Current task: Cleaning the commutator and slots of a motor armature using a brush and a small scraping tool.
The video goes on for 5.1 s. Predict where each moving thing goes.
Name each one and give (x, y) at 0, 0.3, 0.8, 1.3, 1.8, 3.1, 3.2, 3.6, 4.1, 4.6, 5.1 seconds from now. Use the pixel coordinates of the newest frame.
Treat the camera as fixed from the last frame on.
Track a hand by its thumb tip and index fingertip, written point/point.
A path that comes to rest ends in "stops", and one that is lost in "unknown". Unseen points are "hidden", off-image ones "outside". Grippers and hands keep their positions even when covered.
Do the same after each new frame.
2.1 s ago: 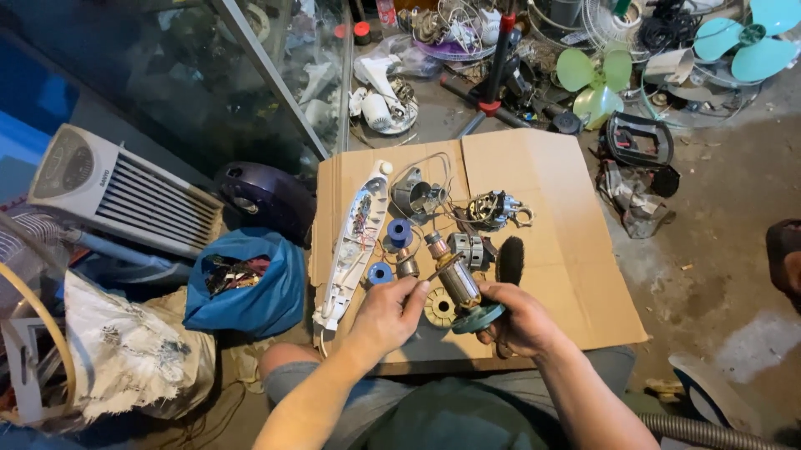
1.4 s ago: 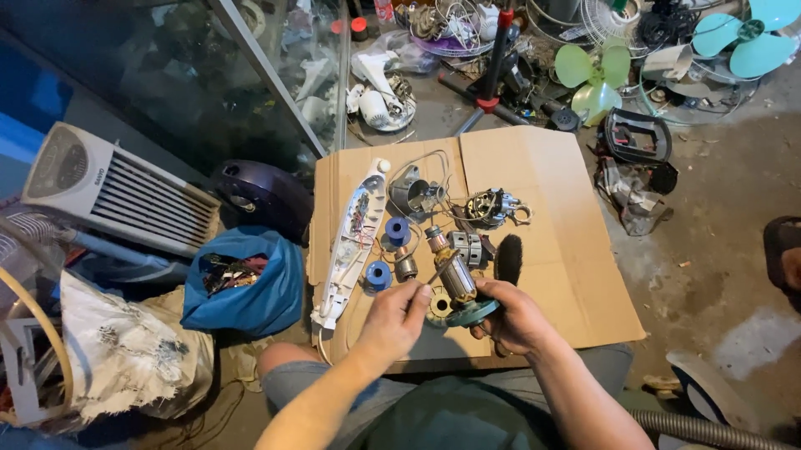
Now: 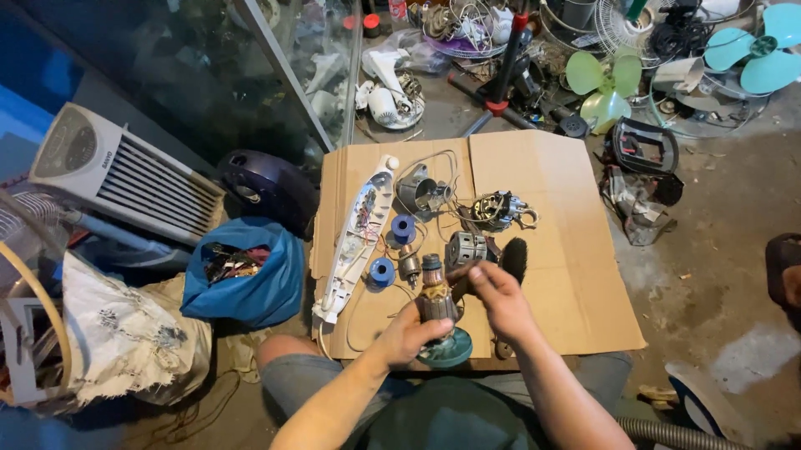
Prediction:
thin metal scraping tool: (463, 270) (495, 258) (479, 278) (464, 308) (460, 285) (432, 330) (461, 298) (441, 330) (446, 311) (452, 291) (444, 305)
left hand: (451, 324)/(455, 314) (442, 317)/(452, 301) (426, 317)/(444, 304) (422, 310)/(439, 289) (424, 305)/(440, 279) (413, 339)/(425, 286) (419, 297)/(441, 275) (427, 301)/(444, 284) (423, 303)/(441, 294) (422, 306)/(441, 289) (426, 314)/(432, 285)
right hand: (471, 267)/(456, 273) (503, 278)/(484, 279) (503, 294)/(484, 289) (476, 299)/(475, 310) (469, 283)/(478, 283) (449, 317)/(465, 316) (474, 294)/(485, 296) (457, 317)/(474, 318) (479, 299)/(488, 307) (472, 285)/(484, 295) (460, 296)/(476, 302)

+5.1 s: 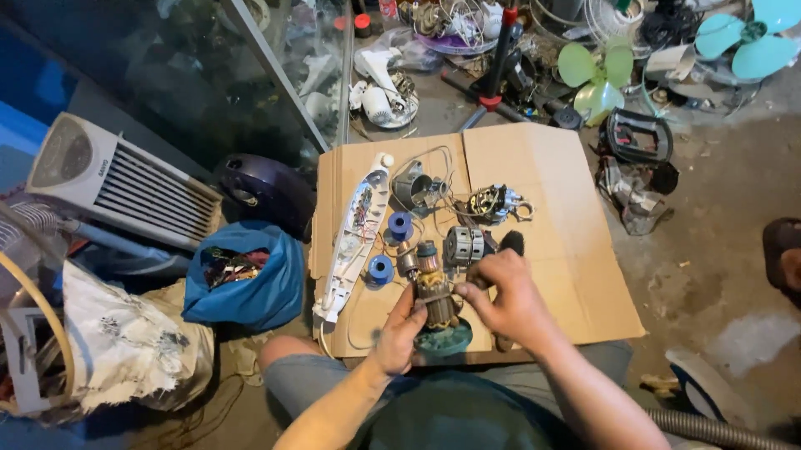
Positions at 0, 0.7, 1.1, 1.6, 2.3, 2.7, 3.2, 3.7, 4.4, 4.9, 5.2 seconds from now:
thin metal scraping tool: (441, 296) (451, 285) (447, 314) (454, 308) (462, 301) (433, 333) (450, 321) (464, 287) (461, 289) (496, 261) (455, 277)
left hand: (424, 307)/(429, 279) (427, 307)/(442, 278) (422, 297)/(441, 283) (420, 298)/(457, 302) (416, 291)/(464, 282) (425, 287)/(454, 293) (428, 279)/(448, 299) (428, 290)/(452, 292) (429, 295)/(425, 267) (411, 302)/(418, 277) (416, 306)/(413, 281)
right hand: (456, 286)/(472, 292) (466, 281)/(489, 284) (454, 307)/(478, 302) (479, 295)/(484, 298) (474, 292)/(486, 294) (451, 319)/(470, 312) (469, 301)/(476, 298) (478, 285)/(486, 287) (477, 284)/(484, 283) (505, 276)/(497, 297) (470, 280)/(472, 294)

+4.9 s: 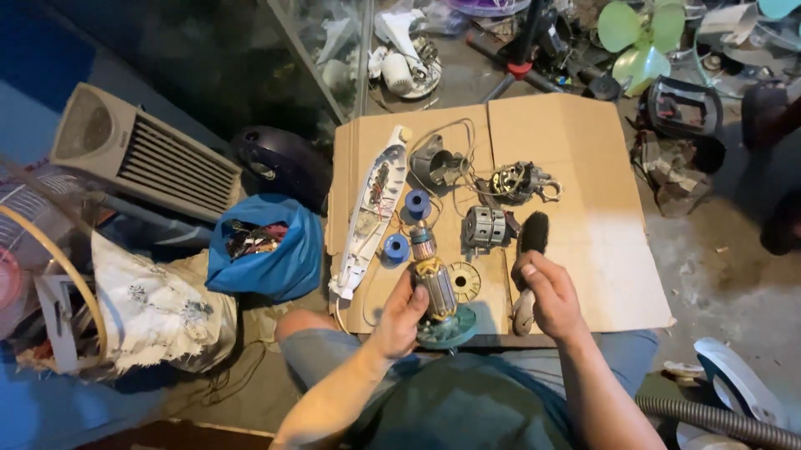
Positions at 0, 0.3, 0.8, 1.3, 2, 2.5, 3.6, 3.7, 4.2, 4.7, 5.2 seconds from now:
motor armature with green fan: (436, 289) (442, 292) (449, 295) (451, 298) (452, 296) (449, 295) (450, 299) (450, 299) (445, 293) stops
thin metal scraping tool: (518, 247) (473, 263) (449, 335) (447, 335) (446, 310) (451, 302) (436, 311) (465, 283) (457, 277) (454, 298) (464, 304)
left hand: (426, 287)/(434, 261) (430, 291)/(428, 265) (445, 284)/(450, 265) (440, 278)/(466, 284) (436, 271)/(456, 280) (416, 299)/(424, 273) (441, 287)/(438, 256) (441, 293)/(430, 263) (428, 296)/(416, 270) (428, 288)/(420, 270) (426, 272)/(446, 255)
right hand: (527, 264)/(516, 286) (489, 267)/(490, 281) (468, 285)/(477, 294) (474, 289)/(481, 293) (475, 277)/(485, 281) (475, 274)/(479, 276) (469, 280)/(480, 285) (488, 261)/(500, 269) (485, 258)/(489, 262) (476, 275)/(487, 280) (487, 283)/(494, 291)

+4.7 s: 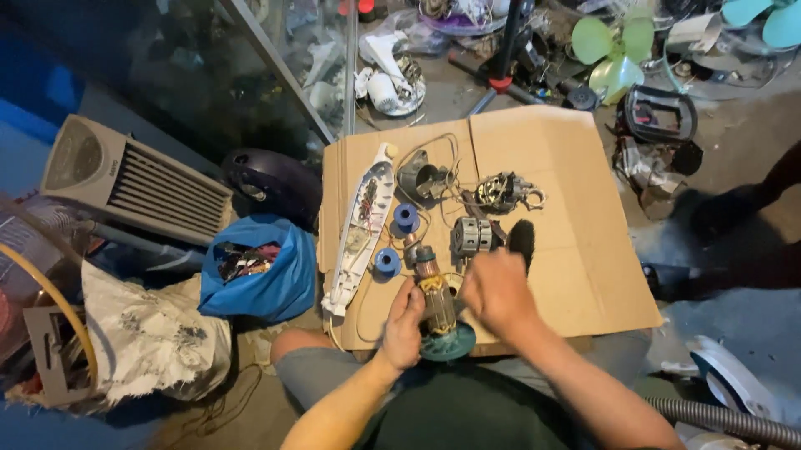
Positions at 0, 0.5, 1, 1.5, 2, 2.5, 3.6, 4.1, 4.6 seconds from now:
motor armature with green fan: (437, 304) (434, 301) (433, 300) (436, 300) (438, 305) (445, 304) (446, 313) (413, 300) (411, 295)
thin metal scraping tool: (444, 306) (455, 312) (448, 322) (456, 312) (462, 293) (458, 286) (476, 276) (504, 277) (488, 276)
left hand: (418, 298)/(411, 281) (414, 282)/(434, 264) (414, 281)/(435, 268) (414, 275)/(438, 269) (425, 280)/(453, 278) (430, 286)/(463, 290) (424, 290)/(453, 293) (389, 282)/(423, 284) (384, 276)/(421, 276)
right hand: (464, 283)/(476, 288) (476, 290)/(484, 298) (477, 292)/(484, 295) (478, 292)/(485, 297) (489, 274)/(492, 282) (491, 266)/(502, 274) (495, 259)/(504, 273) (517, 292)/(523, 283) (508, 286)/(505, 290)

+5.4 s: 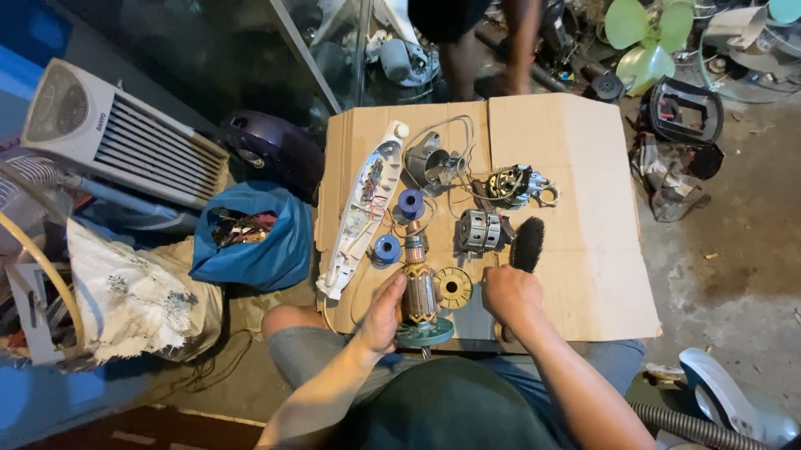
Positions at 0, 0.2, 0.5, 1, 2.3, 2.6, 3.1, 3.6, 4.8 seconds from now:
motor armature with green fan: (419, 292) (420, 295) (420, 295) (416, 296) (432, 265) (437, 262) (441, 260) (441, 263) (447, 257)
thin metal scraping tool: (497, 261) (498, 263) (496, 262) (495, 263) (485, 277) (486, 280) (487, 285) (509, 291) (448, 263)
left hand: (402, 275)/(428, 275) (403, 276)/(427, 278) (414, 284)/(435, 275) (411, 288)/(430, 272) (452, 274)/(435, 251) (461, 277)/(423, 248) (458, 277)/(445, 262) (453, 282)/(446, 266) (460, 274)/(445, 245)
right hand: (500, 282)/(495, 290) (500, 285)/(496, 294) (496, 285)/(492, 297) (491, 287)/(490, 292) (500, 291)/(493, 288) (503, 297)/(491, 290) (505, 307)/(495, 297) (519, 293)/(512, 279) (458, 260)/(466, 259)

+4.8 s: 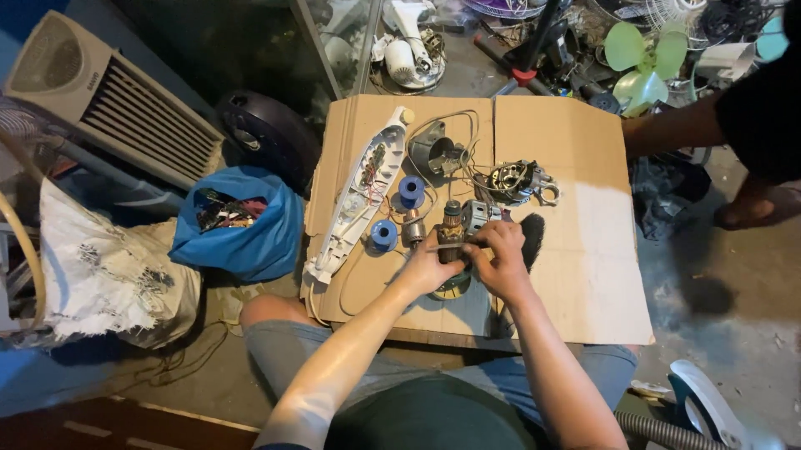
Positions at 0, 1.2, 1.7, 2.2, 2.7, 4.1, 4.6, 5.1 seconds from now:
left hand: (463, 261)/(448, 233) (463, 263)/(455, 249) (461, 267)/(450, 249) (472, 264)/(450, 237) (468, 261)/(450, 237) (461, 263)/(452, 246) (454, 252)/(447, 246) (463, 261)/(454, 241)
right hand: (464, 244)/(473, 244) (471, 246)/(480, 240) (464, 247)/(478, 238) (460, 247)/(476, 238) (472, 245)/(486, 239) (472, 246)/(487, 236) (461, 247)/(475, 239) (477, 242)/(494, 237)

